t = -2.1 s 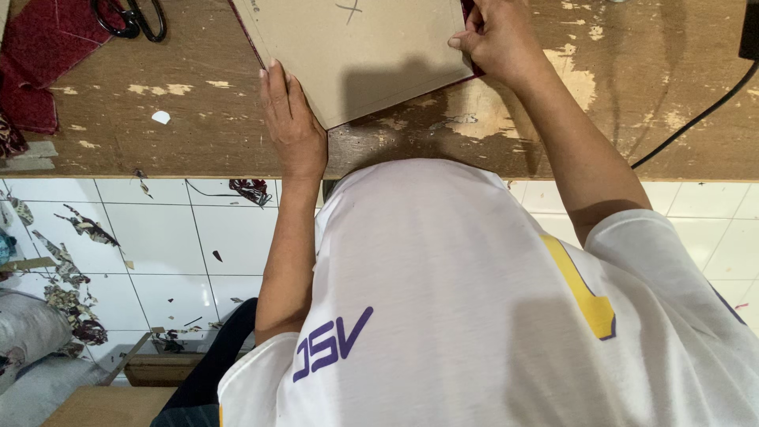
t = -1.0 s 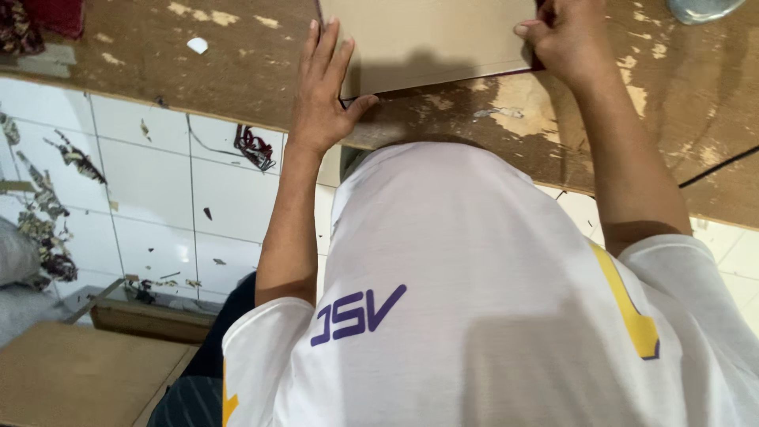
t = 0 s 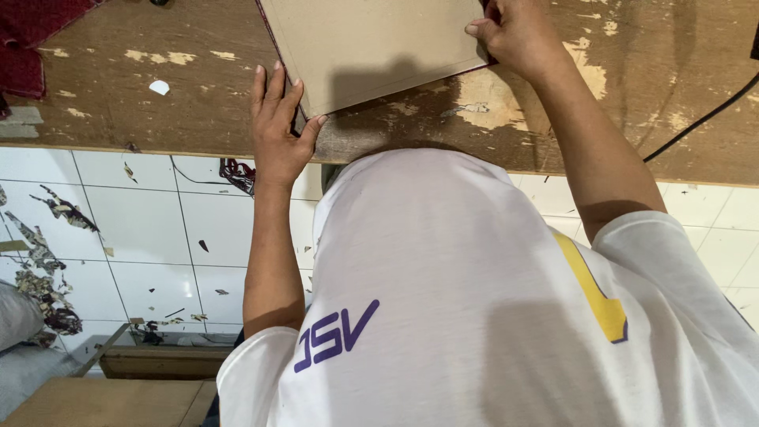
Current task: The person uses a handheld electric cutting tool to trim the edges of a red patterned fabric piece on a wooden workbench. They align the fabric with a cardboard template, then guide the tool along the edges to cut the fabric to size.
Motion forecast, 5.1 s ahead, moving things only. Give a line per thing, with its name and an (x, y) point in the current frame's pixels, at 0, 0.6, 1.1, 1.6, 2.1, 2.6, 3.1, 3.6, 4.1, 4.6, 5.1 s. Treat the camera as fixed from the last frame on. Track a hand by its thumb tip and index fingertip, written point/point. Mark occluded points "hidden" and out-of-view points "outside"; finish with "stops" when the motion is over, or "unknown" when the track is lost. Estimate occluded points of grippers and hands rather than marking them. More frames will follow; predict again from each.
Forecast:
square cardboard template: (374, 33) (383, 31) outside outside outside outside outside outside outside outside outside
white tailor's chalk: (159, 87) (159, 87) (159, 87) (159, 87) (159, 87) (159, 87) (226, 57) (299, 23) outside (382, 13) (395, 9)
left hand: (324, 119)/(304, 86) (326, 110)/(306, 78) (336, 34)/(318, 31) (328, 0)/outside outside (376, 16)/outside (363, 13)/outside (359, 17)/outside (354, 30)/outside outside outside
right hand: (469, 28)/(486, 30) (473, 21)/(486, 10) (472, 22)/outside (413, 17)/outside outside (210, 38)/(200, 34) (178, 93)/(170, 83) (165, 98)/(152, 86) (382, 16)/outside (384, 33)/(382, 17) (398, 26)/(394, 10)

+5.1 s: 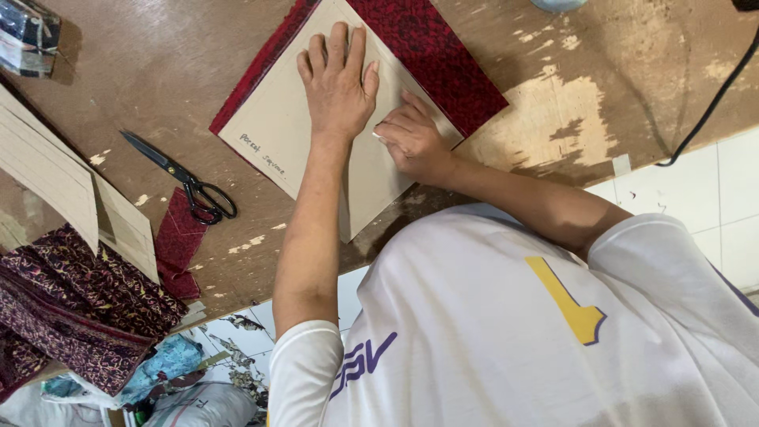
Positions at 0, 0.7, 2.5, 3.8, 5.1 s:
square cardboard template: (339, 119) (341, 105) (328, 101) (334, 114) (335, 120)
white tailor's chalk: (377, 134) outside hidden hidden hidden
left hand: (374, 66)/(358, 30) (384, 49)/(358, 5) (389, 56)/outside (444, 129)/(402, 60) (443, 131)/(418, 80)
right hand: (387, 137)/(378, 132) outside unknown

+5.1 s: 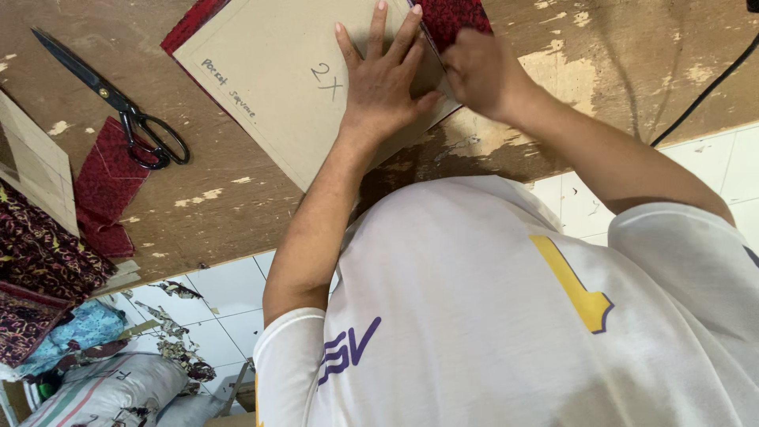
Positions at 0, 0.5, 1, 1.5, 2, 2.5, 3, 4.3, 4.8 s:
square cardboard template: (320, 69) (318, 71) (317, 73) (317, 72) (320, 70) (320, 74) (327, 61) (321, 40) (329, 33)
white tailor's chalk: hidden (469, 92) (450, 91) (462, 79) (437, 56) (433, 50) (460, 53) (404, 34) (182, 43)
left hand: (436, 100)/(419, 38) (434, 102)/(414, 43) (437, 102)/(425, 48) (437, 102)/(421, 46) (438, 100)/(421, 44) (439, 100)/(423, 43) (434, 83)/(422, 37) (290, 35)/(246, 7) (300, 52)/(268, 12)
right hand: (451, 67)/(451, 67) (479, 96)/(475, 94) (456, 95)/(455, 92) (473, 82)/(470, 80) (446, 63)/(443, 60) (445, 66)/(442, 63) (463, 62)/(463, 60) (405, 33)/(403, 30) (180, 36)/(188, 31)

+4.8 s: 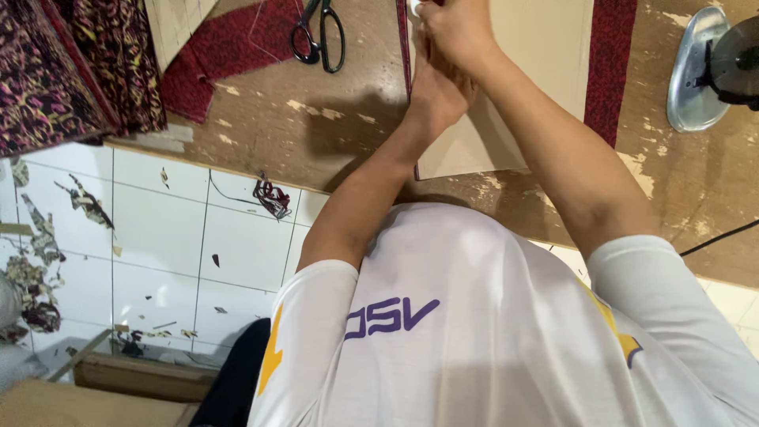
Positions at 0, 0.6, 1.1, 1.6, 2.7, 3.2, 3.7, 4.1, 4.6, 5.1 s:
square cardboard template: (504, 74) (500, 95) (484, 100) (485, 99) (474, 106) (469, 105) (466, 101) (448, 99) (443, 95) (442, 94)
white tailor's chalk: (415, 7) outside outside hidden hidden hidden hidden (502, 84) (506, 79) (516, 96)
left hand: (472, 72)/(468, 31) (471, 89)/(467, 48) (468, 73)/(474, 29) (472, 72)/(474, 39) (474, 81)/(484, 39) (485, 73)/(529, 29) (472, 67)/(526, 32) (472, 60)/(507, 32) (421, 48)/(421, 15) (417, 45)/(418, 6)
right hand: (420, 2)/(426, 3) outside outside (433, 2)/outside (517, 4)/outside unknown

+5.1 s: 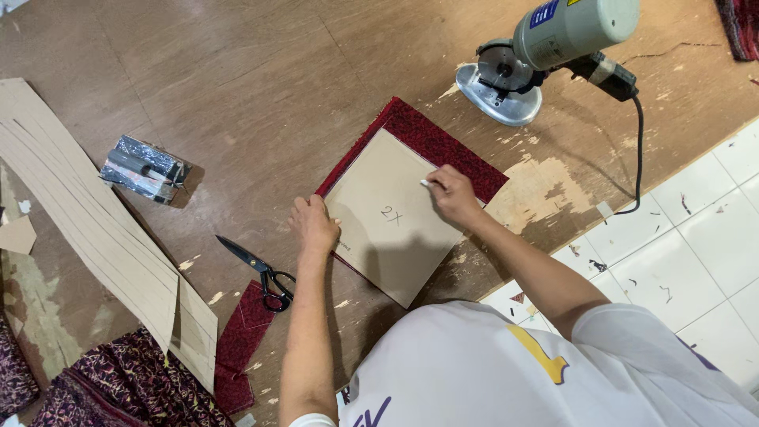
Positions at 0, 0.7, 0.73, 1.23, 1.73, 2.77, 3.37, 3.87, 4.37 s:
square cardboard template: (391, 217) (222, 229) (197, 236) (160, 328) (192, 327) stops
white tailor's chalk: (425, 183) (381, 252) (372, 264) (290, 319) stops
grey electric rotary fabric cutter: (563, 45) (563, 45) (563, 45) hidden hidden hidden hidden (660, 83) (677, 124)
left hand: (338, 222)/(320, 207) (209, 315)/(198, 319) (198, 328)/(185, 333) (210, 399)/(172, 417) (270, 347)/(229, 353) (434, 246)/(426, 234) (492, 219)/(487, 205) (488, 214)/(485, 202) (491, 212)/(490, 202)
right hand: (430, 185)/(428, 185) (385, 252)/(382, 250) (375, 264)/(371, 261) (358, 323)/(340, 316) (481, 254)/(480, 248) (625, 147)/(635, 129) unknown

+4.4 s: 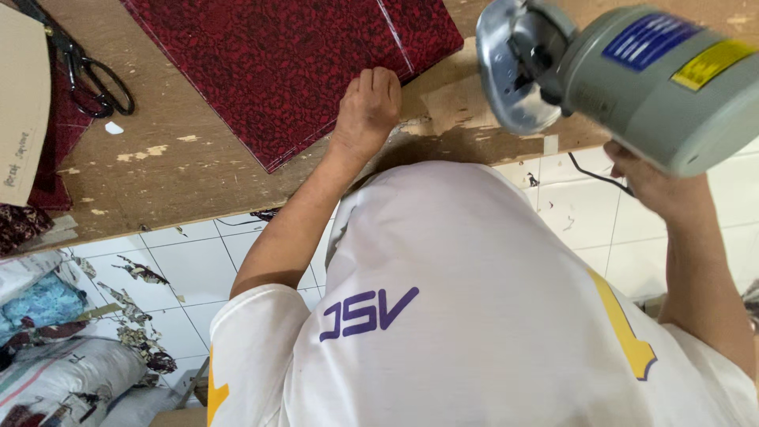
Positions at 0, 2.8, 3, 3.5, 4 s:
grey electric rotary fabric cutter: (629, 85) (463, 157) (472, 157) (465, 149) (451, 129)
right hand: (609, 149)/(613, 147) (490, 205)/(487, 193) (496, 205)/(493, 197) (492, 201)/(487, 195) (480, 193)/(473, 183)

